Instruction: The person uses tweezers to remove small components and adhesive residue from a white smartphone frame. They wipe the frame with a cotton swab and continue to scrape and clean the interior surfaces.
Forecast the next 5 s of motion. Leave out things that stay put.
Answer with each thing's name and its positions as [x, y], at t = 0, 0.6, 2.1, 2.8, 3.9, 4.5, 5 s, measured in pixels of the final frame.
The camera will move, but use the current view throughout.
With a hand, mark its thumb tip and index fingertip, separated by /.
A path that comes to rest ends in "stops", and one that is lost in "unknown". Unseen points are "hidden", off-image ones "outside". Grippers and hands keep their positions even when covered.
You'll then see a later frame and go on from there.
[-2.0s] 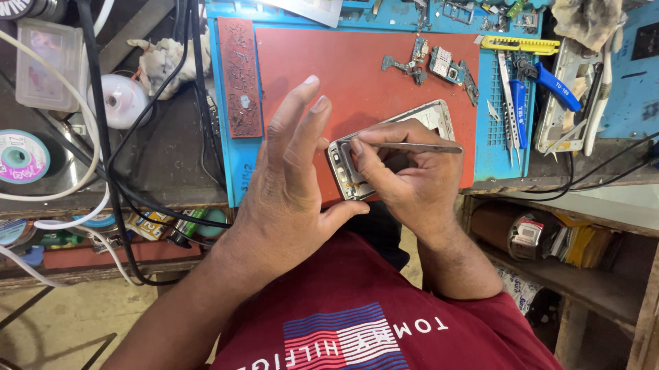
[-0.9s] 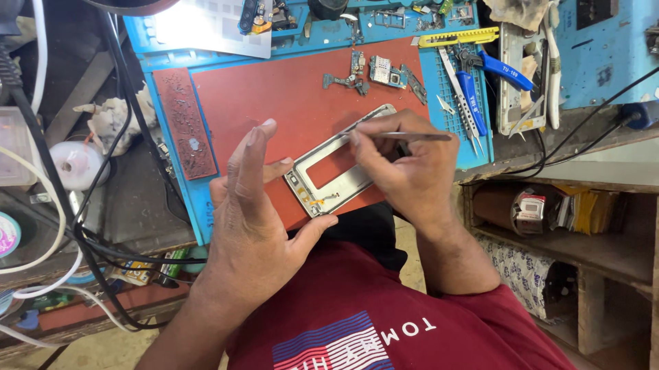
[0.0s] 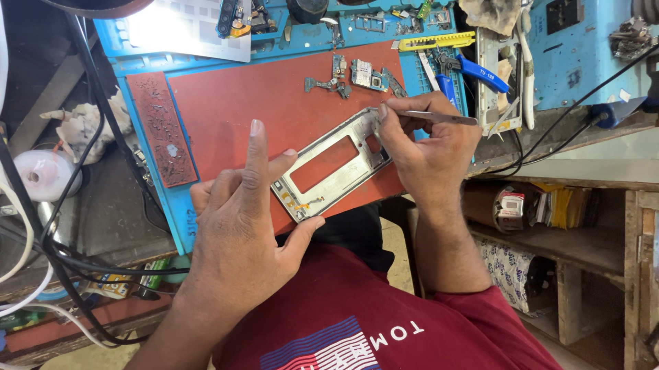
white smartphone frame: [333, 165] [334, 166] [317, 196] [318, 193] [315, 193] [314, 184] [312, 183]
flat metal scraping tool: [427, 115] [427, 130] [334, 158] [341, 149] [413, 221] [329, 129] [329, 134]
left hand: [319, 227]/[253, 127] [322, 224]/[260, 126] [317, 235]/[288, 196] [320, 232]/[298, 201] [312, 232]/[309, 209] [297, 221]/[278, 188] [298, 218]/[280, 190]
right hand: [386, 107]/[394, 104] [391, 112]/[402, 116] [289, 166]/[289, 153] [293, 159]/[297, 147] [390, 211]/[402, 206] [284, 146]/[284, 137] [282, 148]/[286, 140]

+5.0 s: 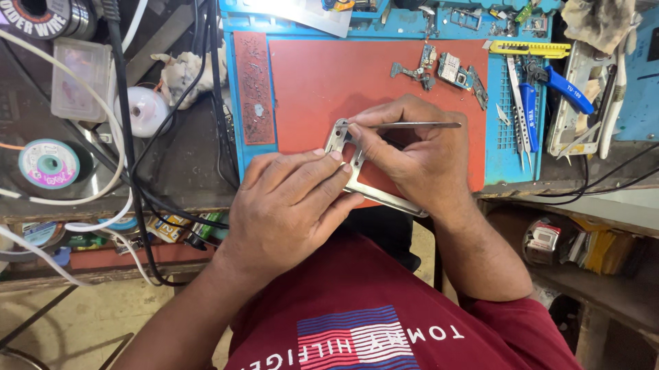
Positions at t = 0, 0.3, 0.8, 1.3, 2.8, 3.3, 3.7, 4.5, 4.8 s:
white smartphone frame: [379, 171] [378, 170] [386, 172] [398, 154] stops
flat metal scraping tool: [406, 125] [415, 120] [469, 176] [407, 150] [403, 157] [402, 163] [408, 167] [400, 151] [405, 146]
left hand: [357, 202]/[347, 171] [356, 203]/[347, 170] [360, 202]/[346, 75] [359, 203]/[290, 83] [356, 198]/[271, 81] stops
right hand: [356, 130]/[361, 123] [363, 123]/[370, 118] [421, 160]/[425, 150] [366, 141]/[369, 133] [359, 151]/[362, 141] [357, 152]/[361, 143] [359, 157]/[362, 150] [356, 142]/[361, 134] [358, 137]/[364, 131]

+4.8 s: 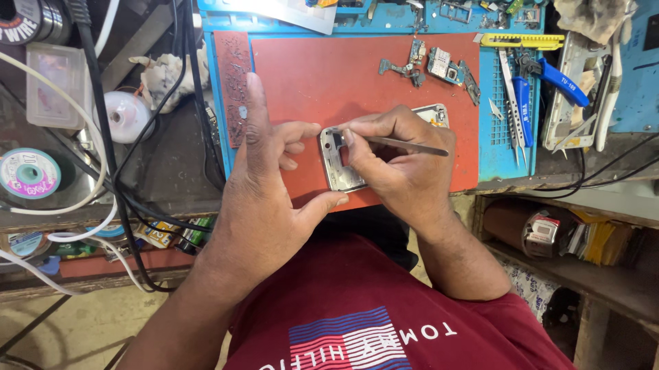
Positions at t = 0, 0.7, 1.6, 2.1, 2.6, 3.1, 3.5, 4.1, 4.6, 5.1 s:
flat metal scraping tool: [395, 144] [407, 141] [401, 135] [407, 129] [393, 132] [385, 125] [396, 126] [405, 132] [399, 137] [430, 125]
right hand: [347, 135]/[353, 130] [354, 136]/[362, 129] [356, 130]/[365, 129] [356, 129]/[362, 126] [350, 135]/[357, 127] [346, 133]/[353, 127] [354, 129]/[361, 127] [354, 132]/[361, 128] [350, 135]/[355, 130] [380, 125]/[387, 122]

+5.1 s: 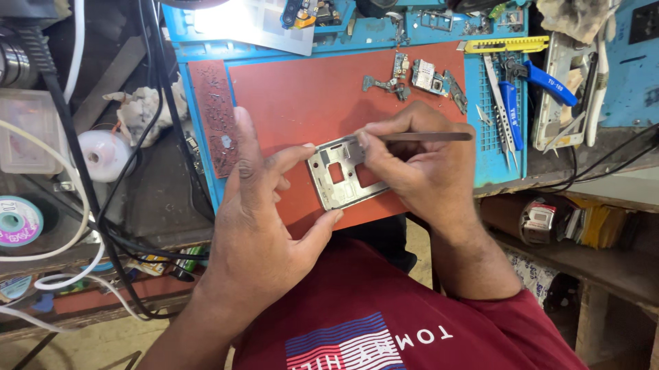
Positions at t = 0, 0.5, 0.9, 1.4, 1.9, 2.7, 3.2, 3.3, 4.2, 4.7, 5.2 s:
white smartphone frame: [373, 163] [375, 162] [375, 162] [376, 162] [377, 165] [324, 172] [323, 194] [323, 237] [365, 304] [384, 307] [378, 308]
flat metal scraping tool: [417, 137] [492, 122] [480, 138] [489, 178] [483, 208] [454, 137] stops
white toothbrush: [601, 84] [601, 84] [601, 84] [601, 84] [601, 84] [602, 64] [654, 101] [593, 153] [441, 287] [450, 257] [483, 262]
left hand: [338, 216]/[235, 110] [329, 219]/[231, 112] [333, 214]/[247, 113] [335, 214]/[256, 115] [332, 211]/[254, 115] [276, 223]/[246, 143] [256, 204]/[242, 150] [258, 226]/[254, 176] [376, 290]/[366, 225] [396, 287]/[394, 233] [394, 292]/[389, 236]
right hand: [367, 138]/[374, 135] [440, 111]/[452, 113] [439, 114]/[451, 119] [453, 147]/[464, 155] [448, 174]/[461, 182] [581, 96]/[593, 70] [603, 113]/[607, 107] [556, 163]/[558, 153] [420, 298]/[416, 305] [436, 255]/[409, 258] [436, 249]/[417, 252]

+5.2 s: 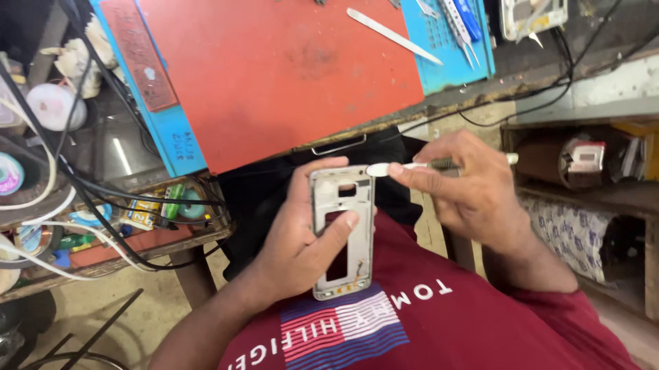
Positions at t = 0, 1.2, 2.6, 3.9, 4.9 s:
white smartphone frame: [343, 232] [343, 232] [224, 131] [322, 180] [266, 68]
white toothbrush: [441, 164] [405, 160] [395, 206] [431, 173] [487, 0]
left hand: [357, 215]/[347, 160] [335, 182]/[375, 144] [165, 115]/[218, 79] [293, 141]/[329, 87] [230, 102]/[161, 41]
right hand: [403, 168]/[371, 167] [377, 185]/[351, 181] [361, 212]/[351, 216] [405, 197]/[388, 201] unknown

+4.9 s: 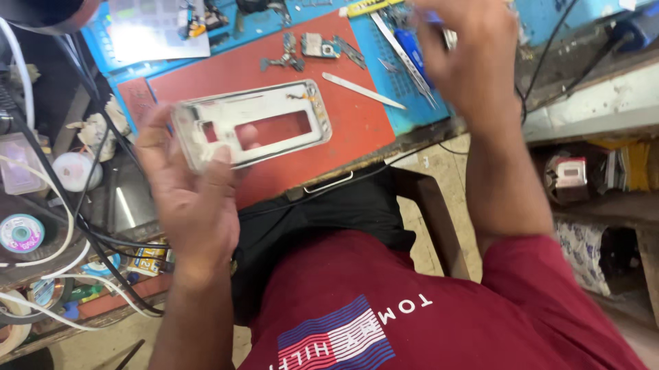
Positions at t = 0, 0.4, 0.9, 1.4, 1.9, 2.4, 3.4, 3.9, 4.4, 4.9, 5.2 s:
white smartphone frame: [253, 126] [193, 186] [45, 238] [14, 244] [81, 213] [239, 160] [266, 154] [265, 154] [256, 158] [237, 158] [262, 143]
flat metal scraping tool: [364, 90] [372, 95] [323, 109] [297, 169] [274, 220] [408, 128] [382, 167] [406, 159] [340, 149] hidden hidden
white toothbrush: [426, 64] [437, 8] [437, 8] [437, 8] [437, 8] hidden hidden hidden hidden hidden hidden
left hand: [224, 157]/[165, 113] [179, 232]/[114, 178] [58, 313]/[3, 288] [46, 304]/outside [103, 275]/[14, 213] [226, 211]/[166, 154] [284, 207]/[234, 126] [285, 206]/[233, 126] [264, 194]/[214, 116] [247, 195]/[193, 120] [271, 179]/[228, 103]

